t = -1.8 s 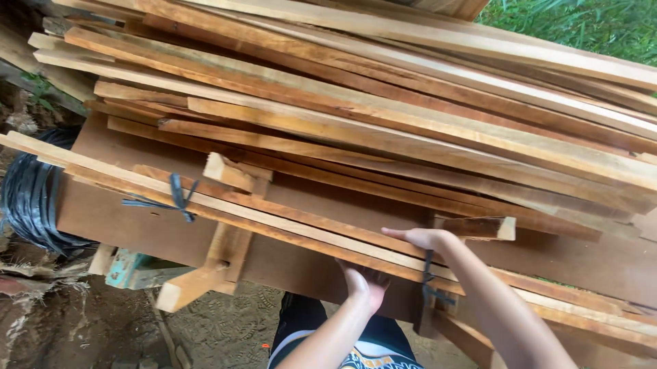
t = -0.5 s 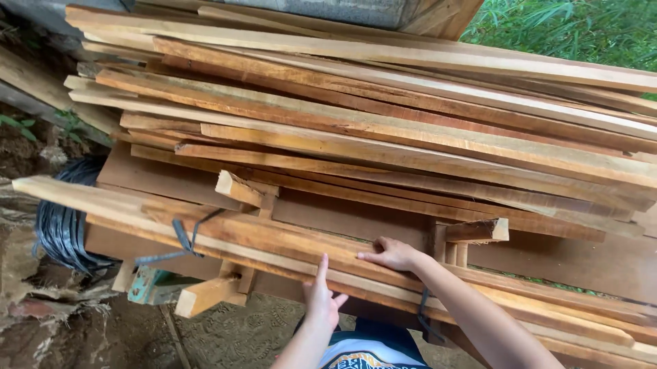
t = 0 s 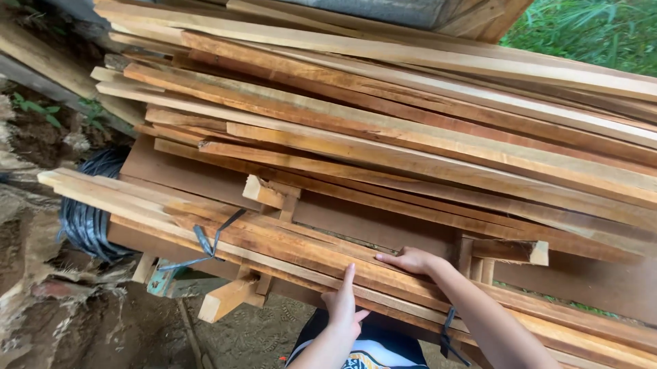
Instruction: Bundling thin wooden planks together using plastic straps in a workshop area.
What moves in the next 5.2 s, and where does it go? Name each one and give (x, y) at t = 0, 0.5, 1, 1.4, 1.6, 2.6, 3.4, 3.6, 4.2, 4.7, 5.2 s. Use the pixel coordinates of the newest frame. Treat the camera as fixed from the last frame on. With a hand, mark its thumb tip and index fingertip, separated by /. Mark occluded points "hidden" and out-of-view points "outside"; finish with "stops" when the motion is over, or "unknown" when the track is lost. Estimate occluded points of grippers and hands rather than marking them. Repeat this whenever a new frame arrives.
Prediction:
strapped bundle of wooden planks: (344, 275) (356, 258) (367, 256) (374, 261) (373, 264) (376, 263) (369, 258) (356, 253) (350, 255) (345, 255) (356, 251)
left hand: (353, 265)/(336, 284) (345, 271)/(350, 268) (343, 256)/(349, 256) (324, 251)/(332, 255) (322, 258)/(331, 260) (472, 252)/(454, 253) (356, 273)/(366, 274) (287, 267)/(300, 268) (258, 249)/(278, 250) (259, 242)/(281, 249) (262, 225)/(276, 246)
right hand: (377, 257)/(400, 264) (380, 242)/(415, 252) (415, 259)/(413, 268) (474, 296)/(449, 289) (473, 294)/(453, 286) (474, 285)/(448, 281) (399, 291)/(396, 295) (352, 249)/(361, 226) (306, 223)/(331, 233) (308, 219)/(321, 222) (366, 218)/(397, 232)

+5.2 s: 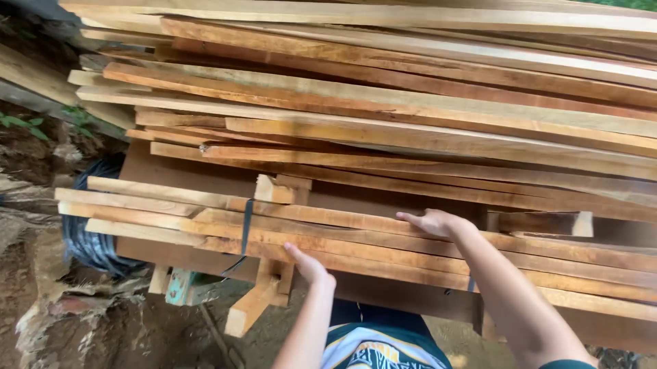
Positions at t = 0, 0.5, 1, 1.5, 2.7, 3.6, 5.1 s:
strapped bundle of wooden planks: (382, 248) (383, 269) (391, 266) (399, 274) (418, 274) (432, 282) (355, 288)
left hand: (284, 234)/(298, 252) (346, 294)/(350, 288) (358, 284)/(357, 269) (429, 316)/(438, 306) (527, 273)/(494, 270) (565, 284)/(542, 279) (229, 284)/(258, 269)
right hand: (392, 214)/(421, 224) (412, 285)/(436, 254) (428, 295)/(444, 263) (427, 298)/(442, 261) (590, 291)/(530, 284) (579, 304)/(542, 286) (248, 267)/(274, 256)

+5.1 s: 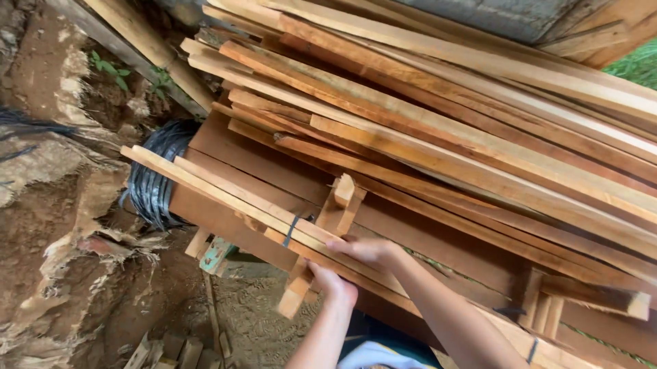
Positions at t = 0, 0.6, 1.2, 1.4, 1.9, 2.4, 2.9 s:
strapped bundle of wooden planks: (411, 292) (405, 290) (430, 294) (444, 293) (433, 283) (433, 272) (429, 265)
left hand: (300, 256)/(320, 251) (310, 267)/(332, 257) (427, 275)/(419, 283) (433, 279)/(426, 291) (409, 279)/(417, 281) (407, 266)/(415, 270) (405, 264)/(409, 272)
right hand: (323, 244)/(336, 243) (384, 235)/(376, 249) (450, 279)/(450, 284) (461, 279)/(464, 292) (474, 273)/(494, 282) (472, 261)/(495, 272) (510, 339)/(487, 350)

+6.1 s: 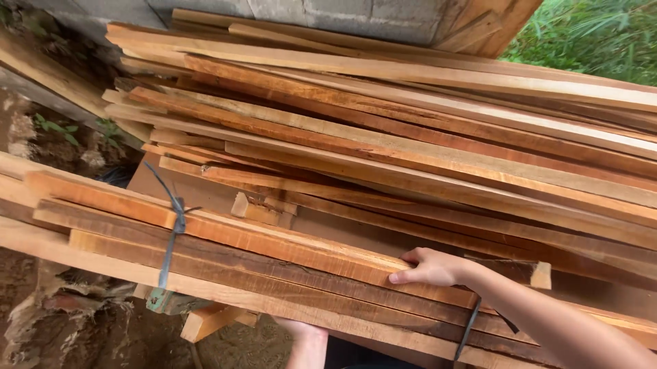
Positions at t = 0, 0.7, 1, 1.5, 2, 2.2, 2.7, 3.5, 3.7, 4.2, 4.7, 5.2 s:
strapped bundle of wooden planks: (334, 297) outside outside outside outside outside outside outside outside outside (654, 284) outside
right hand: (392, 280)/(402, 278) outside/(593, 353) outside outside outside outside outside outside outside outside outside outside

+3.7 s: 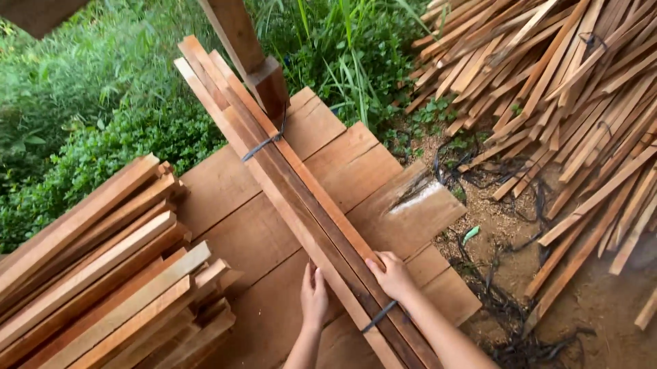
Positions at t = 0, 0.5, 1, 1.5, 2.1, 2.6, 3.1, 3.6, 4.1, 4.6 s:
strapped bundle of wooden planks: (326, 238) (323, 232) (326, 235) (341, 236) (354, 176) stops
left hand: (319, 276)/(310, 268) (333, 264)/(313, 253) (331, 262)/(310, 253) (315, 292)/(305, 272) outside outside outside outside outside outside
right hand: (368, 260)/(375, 251) (366, 254)/(371, 250) (366, 261)/(372, 260) (362, 285)/(367, 269) outside outside outside outside outside outside

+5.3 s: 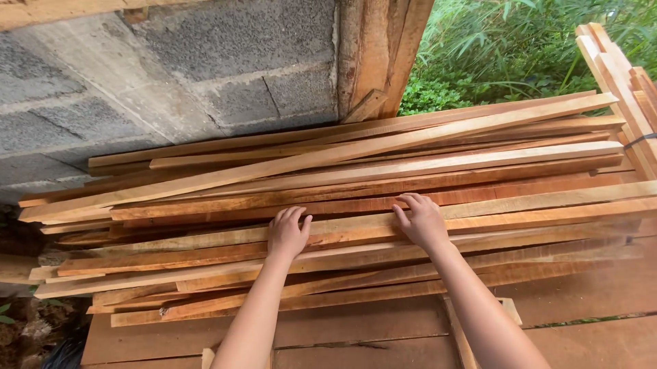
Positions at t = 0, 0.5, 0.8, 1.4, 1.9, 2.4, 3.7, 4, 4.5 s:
thin orange-brown wooden plank: (364, 191) (364, 191) (358, 206) (367, 209) (367, 260) (375, 335) outside outside outside
left hand: (311, 216)/(305, 209) (321, 211)/(310, 195) (323, 213)/(308, 197) (327, 220)/(319, 212) (331, 303)/(323, 285) (338, 361)/(332, 346) outside outside outside
right hand: (395, 207)/(397, 200) (391, 205)/(407, 182) (389, 207)/(404, 185) (396, 217)/(405, 201) (416, 285)/(426, 267) (389, 354)/(403, 344) outside outside outside

